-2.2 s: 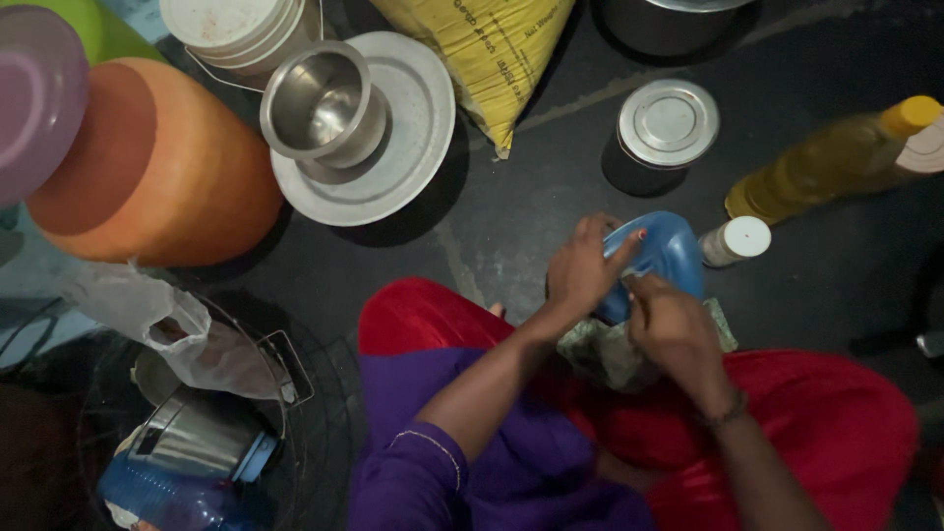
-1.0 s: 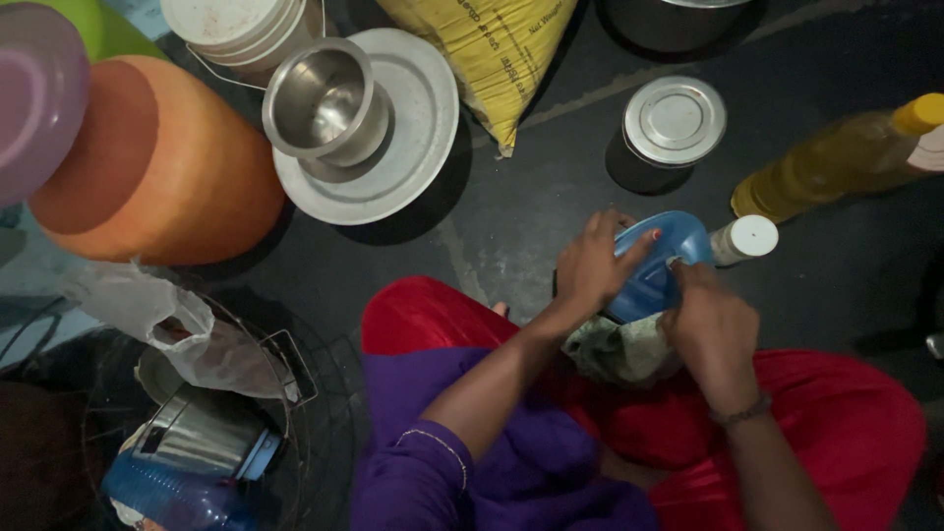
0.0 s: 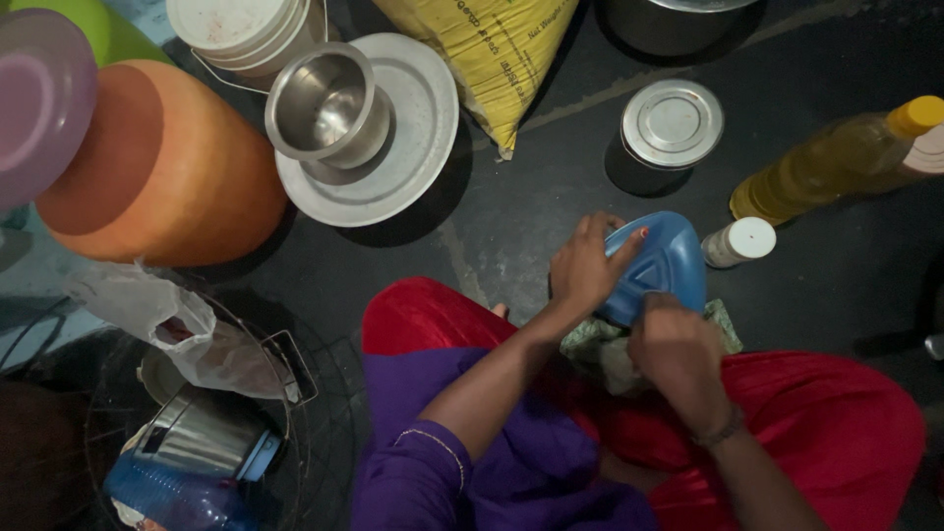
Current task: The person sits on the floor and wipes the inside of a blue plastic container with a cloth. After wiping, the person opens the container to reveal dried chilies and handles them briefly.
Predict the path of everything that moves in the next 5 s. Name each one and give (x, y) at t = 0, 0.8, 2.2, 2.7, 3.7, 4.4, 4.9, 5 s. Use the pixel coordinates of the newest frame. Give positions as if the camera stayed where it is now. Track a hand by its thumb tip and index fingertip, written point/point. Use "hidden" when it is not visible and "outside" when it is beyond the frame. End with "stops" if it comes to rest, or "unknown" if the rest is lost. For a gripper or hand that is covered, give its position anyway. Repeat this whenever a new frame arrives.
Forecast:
blue triangular plastic lid: (652, 268) (654, 267) (656, 270) (650, 266) (628, 249) (615, 246) stops
green cloth: (619, 350) (623, 354) (620, 352) (623, 352) (705, 330) (645, 344) (655, 331) (656, 331)
left hand: (642, 233)/(616, 224) (646, 235)/(620, 227) (648, 236)/(619, 226) (639, 232)/(613, 226) (638, 313)/(584, 207) (600, 223)/(553, 194) (583, 212)/(564, 196) (584, 212)/(563, 196)
right hand: (643, 324)/(653, 318) (635, 318)/(627, 298) (659, 312)/(670, 313) (631, 310)/(629, 293) (837, 252)/(831, 248) (618, 302)/(623, 265) (601, 338)/(580, 288) (615, 329)/(592, 288)

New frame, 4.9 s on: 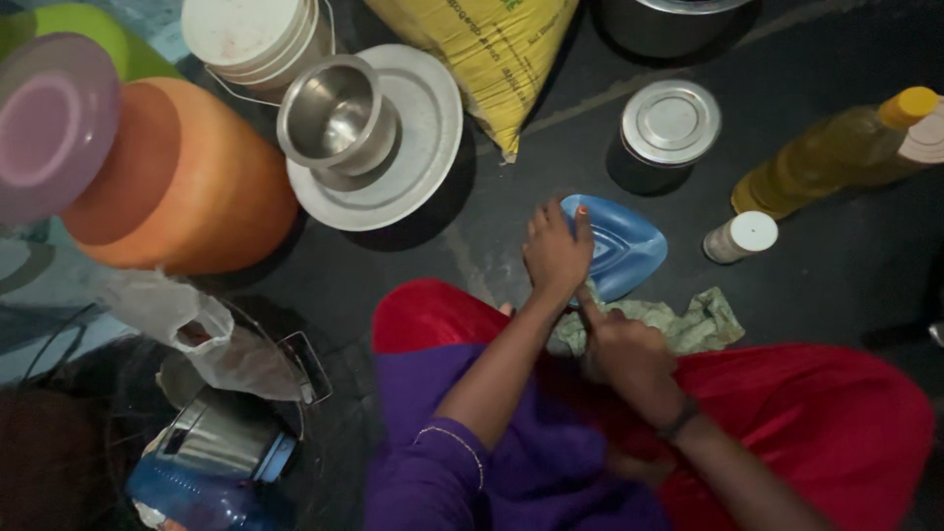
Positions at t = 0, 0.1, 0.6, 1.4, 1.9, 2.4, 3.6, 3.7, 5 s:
blue triangular plastic lid: (609, 246) (610, 247) (608, 248) (617, 248) (609, 245) (617, 253) (570, 240) (576, 232) (555, 231)
blue plastic container of dried chilies: hidden hidden hidden hidden hidden (619, 281) (625, 268) (622, 262) (646, 259)
green cloth: (653, 326) (652, 327) (652, 332) (758, 305) (746, 300) (809, 300) stops
left hand: (582, 213)/(563, 198) (583, 213)/(562, 198) (585, 214)/(566, 197) (659, 264)/(594, 186) (642, 296)/(602, 178) (652, 302)/(627, 208) (622, 281)/(628, 244) (601, 265)/(616, 228) (562, 192)/(550, 186)
right hand: (602, 336)/(581, 287) (616, 327)/(592, 287) (616, 320)/(600, 277) (919, 293)/(941, 279) (754, 278)/(761, 275) (607, 315)/(656, 240) (609, 318)/(643, 250) (609, 317)/(636, 251) (649, 286)/(639, 270)

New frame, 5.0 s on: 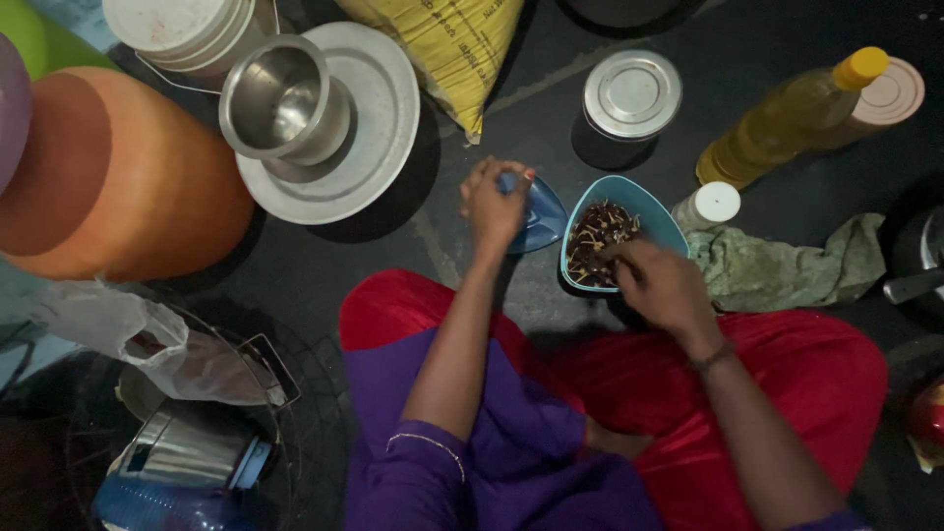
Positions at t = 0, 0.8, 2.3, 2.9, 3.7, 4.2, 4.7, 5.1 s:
dried chili: hidden hidden (630, 225) (650, 230) hidden hidden hidden hidden
left hand: (532, 173)/(520, 168) (591, 229)/(575, 225) (608, 228)/(614, 219) (640, 254)/(640, 239) (562, 185)/(559, 179) (524, 197)/(527, 184) (582, 199)/(587, 186) (619, 234)/(626, 220)
right hand: (622, 266)/(612, 250) (596, 270)/(599, 247) (644, 229)/(642, 223) (662, 215)/(664, 207) (643, 222)/(645, 213) (638, 238)/(635, 226) (632, 270)/(639, 244) (643, 248)/(641, 234)

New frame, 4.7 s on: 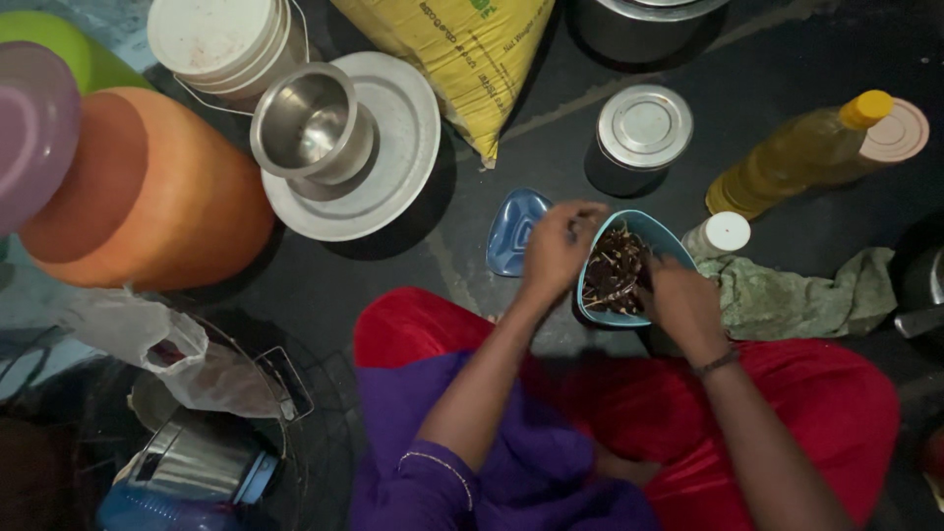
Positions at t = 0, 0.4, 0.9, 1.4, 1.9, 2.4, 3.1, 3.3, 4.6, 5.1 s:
dried chili: hidden (645, 256) (658, 234) (645, 246) (638, 252) (643, 254) (645, 257) (647, 259) hidden hidden
left hand: (593, 220)/(598, 209) (629, 255)/(635, 242) (629, 239)/(631, 221) (630, 249)/(629, 246) (624, 250)/(626, 243) (633, 254)/(634, 249) (632, 267)/(634, 258) (633, 262)/(639, 253) (557, 232)/(550, 215) (567, 230)/(560, 214)
right hand: (641, 290)/(648, 265) (652, 269)/(650, 256) (691, 238)/(696, 221) (656, 252)/(659, 240) (640, 261)/(640, 247) (650, 258)/(648, 247) (662, 264)/(654, 259) (660, 261)/(654, 256) (657, 266)/(651, 245) (644, 292)/(654, 271)

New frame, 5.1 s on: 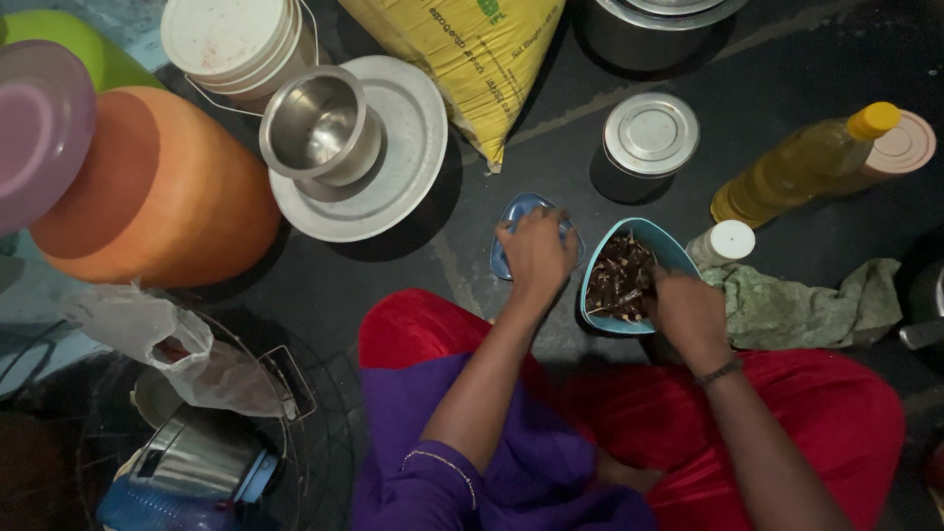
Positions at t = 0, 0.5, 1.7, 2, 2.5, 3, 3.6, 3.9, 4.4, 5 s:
left hand: (572, 233)/(564, 217) (598, 235)/(606, 225) (628, 252)/(635, 245) (621, 266)/(627, 263) (621, 260)/(629, 257) (579, 212)/(579, 208) (573, 227)/(567, 213) (588, 234)/(587, 220) (613, 234)/(610, 217) (648, 265)/(655, 239)
right hand: (647, 297)/(657, 276) (635, 290)/(652, 275) (641, 270)/(648, 257) (642, 274)/(650, 266) (642, 267)/(649, 263) (650, 259)/(655, 242) (642, 303)/(655, 272) (653, 305)/(655, 271) (655, 273)/(657, 252) (687, 252)/(679, 238)

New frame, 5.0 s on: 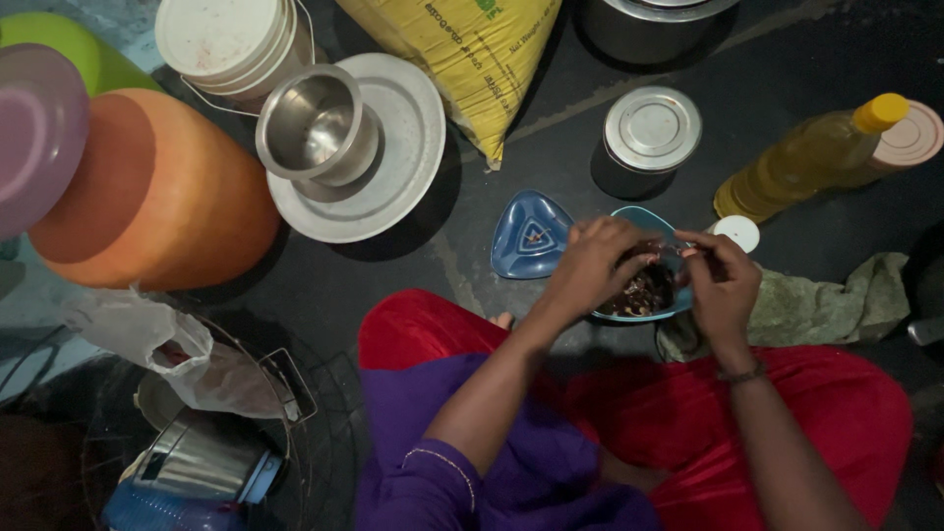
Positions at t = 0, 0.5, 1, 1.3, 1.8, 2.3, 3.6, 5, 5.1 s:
dried chili: (667, 248) (667, 247) (646, 252) (644, 254) (648, 254) (645, 259) (670, 256) hidden hidden
left hand: (649, 262)/(656, 236) (642, 253)/(645, 244) (631, 246)/(630, 240) (628, 250)/(629, 250) (631, 249)/(632, 248) (622, 248)/(631, 250) (591, 204)/(591, 204) (600, 232)/(611, 223) (600, 233)/(608, 225)
right hand: (689, 249)/(681, 235) (700, 242)/(690, 232) (647, 262)/(653, 243) (648, 263)/(650, 250) (645, 262)/(649, 248) (650, 265)/(658, 261) (651, 256)/(657, 248) (640, 304)/(654, 279) (641, 299)/(650, 279)

